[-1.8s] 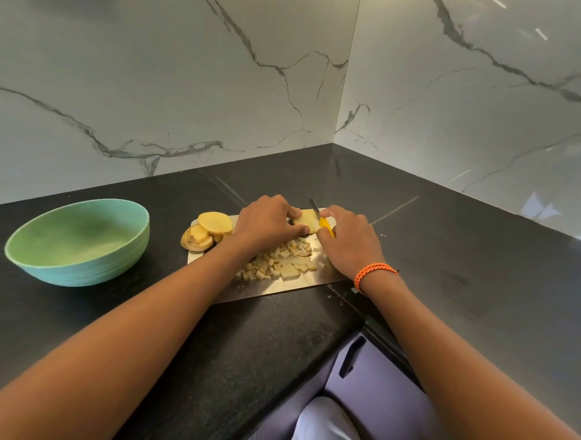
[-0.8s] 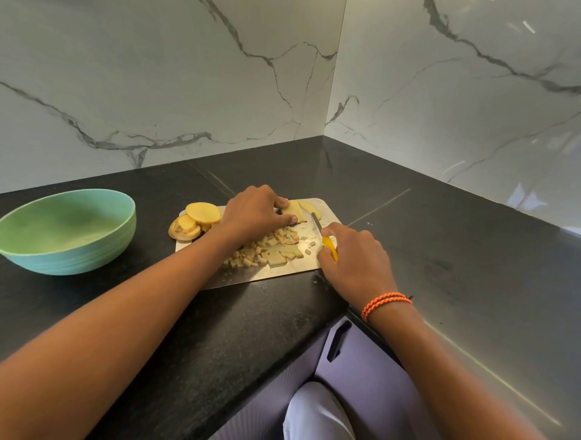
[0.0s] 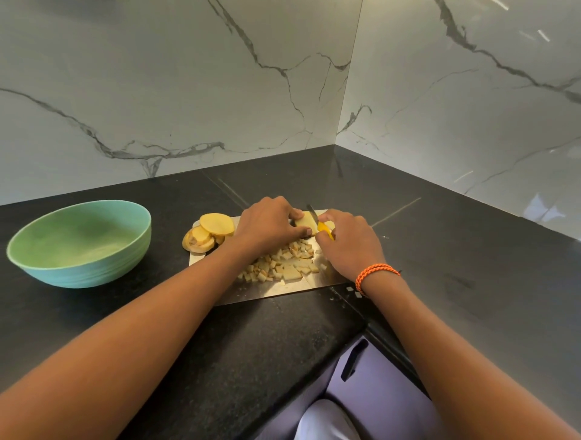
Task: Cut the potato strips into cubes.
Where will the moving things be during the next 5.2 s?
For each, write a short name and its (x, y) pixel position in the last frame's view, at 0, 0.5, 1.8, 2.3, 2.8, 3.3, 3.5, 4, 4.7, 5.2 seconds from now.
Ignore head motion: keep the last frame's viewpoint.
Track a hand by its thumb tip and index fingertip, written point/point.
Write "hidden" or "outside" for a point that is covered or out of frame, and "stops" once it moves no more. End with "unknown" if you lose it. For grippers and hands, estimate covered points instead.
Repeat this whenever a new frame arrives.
yellow-handled knife: (320, 225) (331, 249) (318, 228) (337, 254) (328, 234) (316, 228) (320, 237) (343, 251) (313, 228) (329, 250)
right hand: (319, 226)/(318, 214) (331, 255)/(327, 239) (315, 227)/(315, 214) (337, 259)/(334, 243) (329, 238)/(327, 224) (312, 229)/(312, 216) (318, 241)/(316, 227) (342, 258)/(340, 242) (311, 231)/(310, 217) (328, 256)/(325, 240)

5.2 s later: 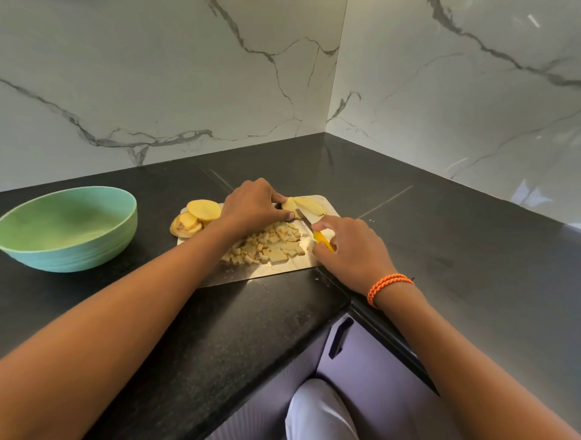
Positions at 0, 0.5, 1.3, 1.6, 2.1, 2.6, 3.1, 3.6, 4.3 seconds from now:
yellow-handled knife: (315, 232) (321, 217) (303, 221) (325, 232) (325, 213) (303, 210) (301, 215) (327, 231) (299, 214)
left hand: (295, 211)/(285, 196) (293, 209)/(282, 196) (292, 210)/(283, 197) (292, 210)/(283, 196) (293, 208)/(283, 196) (292, 207)/(282, 196) (293, 208)/(283, 196) (293, 209)/(283, 196) (285, 203)/(281, 200)
right hand: (314, 237)/(311, 222) (324, 222)/(321, 209) (305, 225)/(300, 211) (325, 239)/(321, 222) (329, 211)/(323, 205) (304, 212)/(301, 201) (300, 218)/(296, 206) (328, 237)/(324, 222) (302, 215)/(297, 202)

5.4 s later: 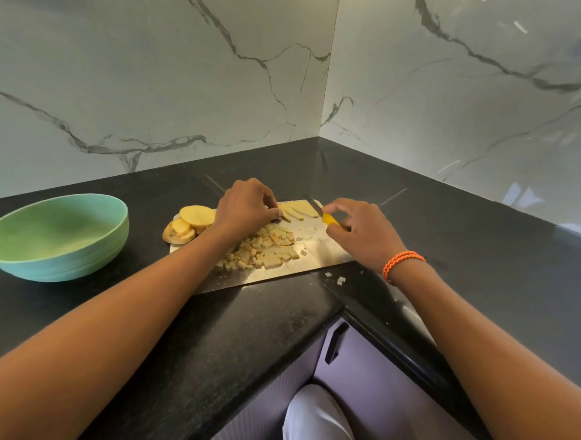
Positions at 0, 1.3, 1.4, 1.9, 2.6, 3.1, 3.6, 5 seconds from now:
yellow-handled knife: (326, 217) (331, 214) (330, 215) (324, 221) (322, 222) (318, 222) (317, 221) (322, 232)
left hand: (282, 210)/(276, 208) (297, 215)/(294, 200) (295, 214)/(290, 196) (280, 213)/(279, 202) (271, 206)/(274, 198) (276, 206)/(278, 198) (287, 207)/(283, 198) (301, 213)/(289, 197)
right hand: (328, 221)/(322, 207) (330, 216)/(330, 201) (330, 217)/(328, 200) (324, 220)/(323, 203) (324, 222)/(321, 214) (317, 221)/(314, 211) (318, 220)/(315, 210) (324, 234)/(319, 222)

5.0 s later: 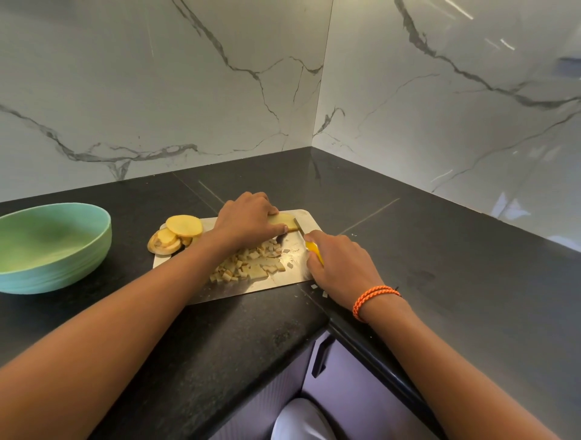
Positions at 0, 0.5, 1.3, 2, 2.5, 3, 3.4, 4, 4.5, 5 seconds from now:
yellow-handled knife: (309, 243) (321, 235) (297, 229) (312, 251) (298, 228) (292, 230) (293, 231) (307, 254) (292, 229) (290, 231)
right hand: (310, 246)/(306, 233) (325, 239)/(320, 219) (299, 229)/(297, 223) (313, 253)/(307, 236) (300, 230)/(296, 214) (292, 232)/(291, 223) (294, 230)/(291, 221) (308, 258)/(303, 242) (292, 231)/(289, 215) (289, 233)/(287, 218)

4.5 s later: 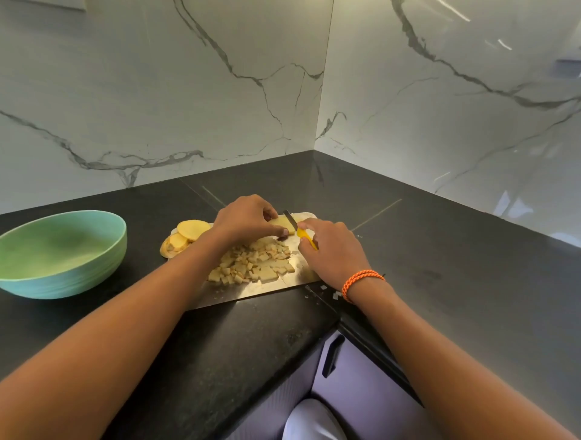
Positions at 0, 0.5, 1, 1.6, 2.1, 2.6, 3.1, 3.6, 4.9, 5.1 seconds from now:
yellow-handled knife: (300, 231) (297, 234) (312, 252) (295, 231) (300, 243) (308, 245) (291, 232) (293, 238) stops
right hand: (300, 233)/(296, 218) (297, 235)/(294, 221) (313, 256)/(308, 240) (295, 233)/(292, 217) (299, 247)/(296, 231) (310, 249)/(305, 233) (291, 234)/(288, 220) (292, 239)/(288, 226) (287, 235)/(284, 222) (287, 240)/(284, 225)

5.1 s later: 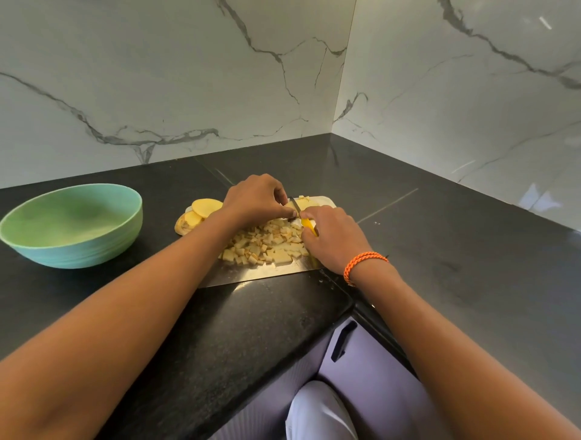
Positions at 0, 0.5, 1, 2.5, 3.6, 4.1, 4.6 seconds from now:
yellow-handled knife: (305, 220) (320, 238) (304, 217) (314, 215) (350, 204) (342, 225) (314, 226)
potato slice cut into strips: (301, 204) (306, 208) (301, 204) (302, 204) (305, 215) (305, 215) (291, 214)
left hand: (298, 209)/(285, 203) (297, 209)/(285, 203) (289, 204)/(282, 203) (300, 209)/(295, 197) (272, 190)/(288, 190) (284, 193)/(287, 199) (282, 188)/(285, 196)
right hand: (303, 223)/(300, 208) (323, 242)/(316, 224) (307, 221)/(302, 205) (327, 215)/(317, 205) (371, 202)/(361, 207) (350, 225)/(337, 216) (323, 226)/(312, 216)

